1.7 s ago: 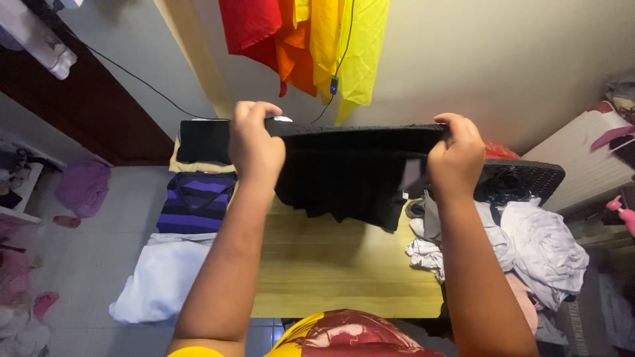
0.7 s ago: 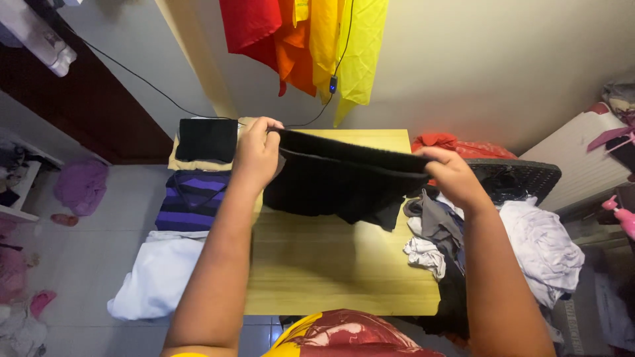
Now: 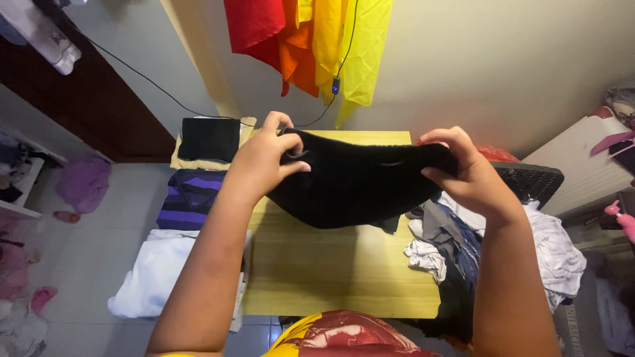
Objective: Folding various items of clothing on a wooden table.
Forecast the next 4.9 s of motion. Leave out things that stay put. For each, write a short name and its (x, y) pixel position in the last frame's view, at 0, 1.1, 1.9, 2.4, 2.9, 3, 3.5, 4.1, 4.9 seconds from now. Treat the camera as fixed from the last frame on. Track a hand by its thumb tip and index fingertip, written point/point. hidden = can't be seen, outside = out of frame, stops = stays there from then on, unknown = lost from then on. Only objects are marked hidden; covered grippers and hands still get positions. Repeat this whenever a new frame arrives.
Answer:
black track pants with white stripes: (352, 185) (346, 190) (276, 193) (276, 203) (311, 209) (314, 212) (292, 210) (303, 212) (295, 188)
left hand: (307, 172)/(294, 154) (330, 122)/(327, 134) (203, 192)/(226, 121) (164, 169)/(172, 131) (172, 211)/(185, 157) (172, 216)/(180, 170) (186, 208)/(157, 193) (289, 192)/(282, 176) (320, 217)/(321, 198)
right hand: (425, 175)/(424, 143) (353, 147)/(362, 126) (302, 226)/(291, 215) (347, 196)/(345, 193) (472, 203)/(455, 187) (470, 178)/(459, 163) (383, 214)/(384, 199) (387, 225)/(400, 221) (418, 195)/(420, 192)

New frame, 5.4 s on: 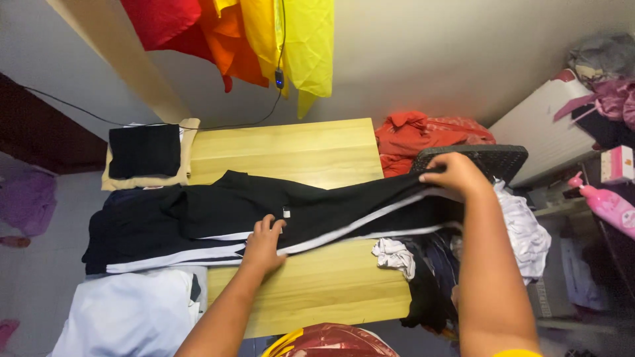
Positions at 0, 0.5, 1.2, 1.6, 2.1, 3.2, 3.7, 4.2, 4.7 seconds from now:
black track pants with white stripes: (263, 208) (262, 205) (263, 211) (262, 213) (272, 213) (279, 221) (274, 231) (269, 231) (266, 238)
left hand: (283, 257)/(284, 223) (271, 241)/(270, 237) (282, 258)/(284, 248) (278, 259)/(285, 242) (279, 254)/(274, 237) (293, 262)/(293, 263) (287, 278)/(287, 271) (241, 268)/(242, 262) (230, 271)/(224, 259)
right hand: (424, 180)/(433, 171) (442, 177)/(447, 176) (432, 198)/(452, 197) (433, 189)/(438, 192) (494, 150)/(489, 164) (461, 242)/(472, 247) (455, 241)/(456, 234) (283, 231)/(293, 227) (338, 192)/(339, 195)

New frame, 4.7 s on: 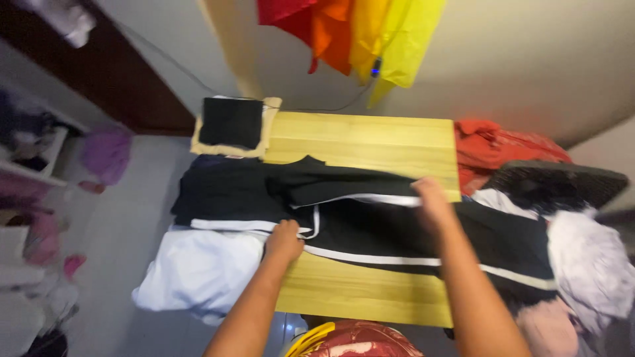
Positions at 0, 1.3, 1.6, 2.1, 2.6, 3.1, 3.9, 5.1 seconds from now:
black track pants with white stripes: (337, 216) (361, 207) (358, 206) (357, 208) (357, 211) (347, 207) (345, 210) (303, 201)
left hand: (299, 240)/(294, 228) (353, 237)/(357, 228) (356, 243)/(358, 232) (342, 246)/(338, 242) (345, 258)/(341, 248) (326, 218)/(312, 200) (317, 252)/(314, 239) (348, 194)/(333, 182)
right hand: (418, 183)/(418, 186) (573, 245)/(594, 233) (549, 259)/(571, 249) (563, 269)/(568, 268) (540, 252)/(562, 261) (519, 254)/(540, 270) (538, 249)/(549, 258) (409, 250)/(418, 234)

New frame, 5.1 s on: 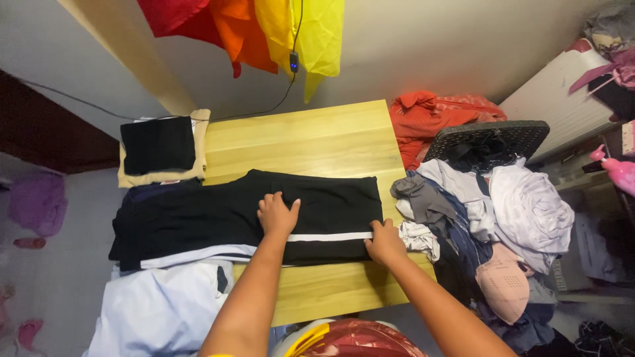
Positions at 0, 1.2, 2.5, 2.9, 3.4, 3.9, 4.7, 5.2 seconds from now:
black track pants with white stripes: (253, 218) (258, 222) (322, 231) (321, 225) (365, 229) (359, 217) (354, 221) (314, 226)
left hand: (298, 200)/(281, 191) (288, 249)/(262, 232) (312, 230)/(301, 214) (326, 232)/(314, 211) (370, 218)/(371, 204) (390, 222)/(375, 211) (333, 218)/(326, 206) (271, 201)/(300, 213)
right hand: (367, 242)/(373, 224) (360, 221)/(368, 224) (351, 243)/(352, 224) (372, 244)/(390, 220) (509, 200)/(474, 202) (480, 210)/(481, 207) (455, 217)/(458, 219) (295, 223)/(294, 206)

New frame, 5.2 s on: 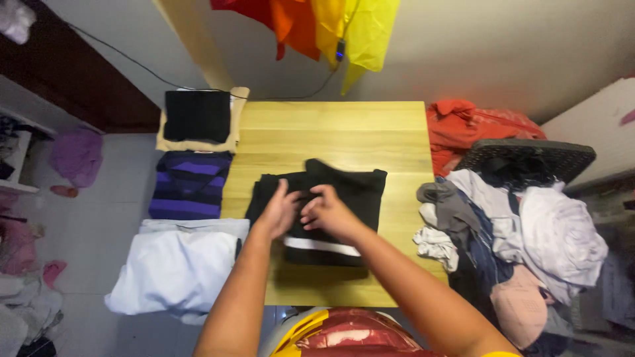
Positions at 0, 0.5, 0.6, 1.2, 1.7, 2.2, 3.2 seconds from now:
black track pants with white stripes: (327, 213) (313, 211) (313, 209) (312, 206) (314, 212) (315, 217) (187, 259)
left hand: (289, 183)/(316, 199) (268, 190)/(262, 182) (261, 191)/(256, 186) (276, 213)/(261, 215) (279, 207)/(250, 202) (285, 207)/(277, 202) (163, 239)/(132, 232)
right hand: (310, 207)/(311, 191) (349, 217)/(354, 201) (348, 217)/(355, 201) (327, 220)/(333, 198) (344, 216)/(360, 206) (335, 223)/(329, 212) (228, 249)/(208, 225)

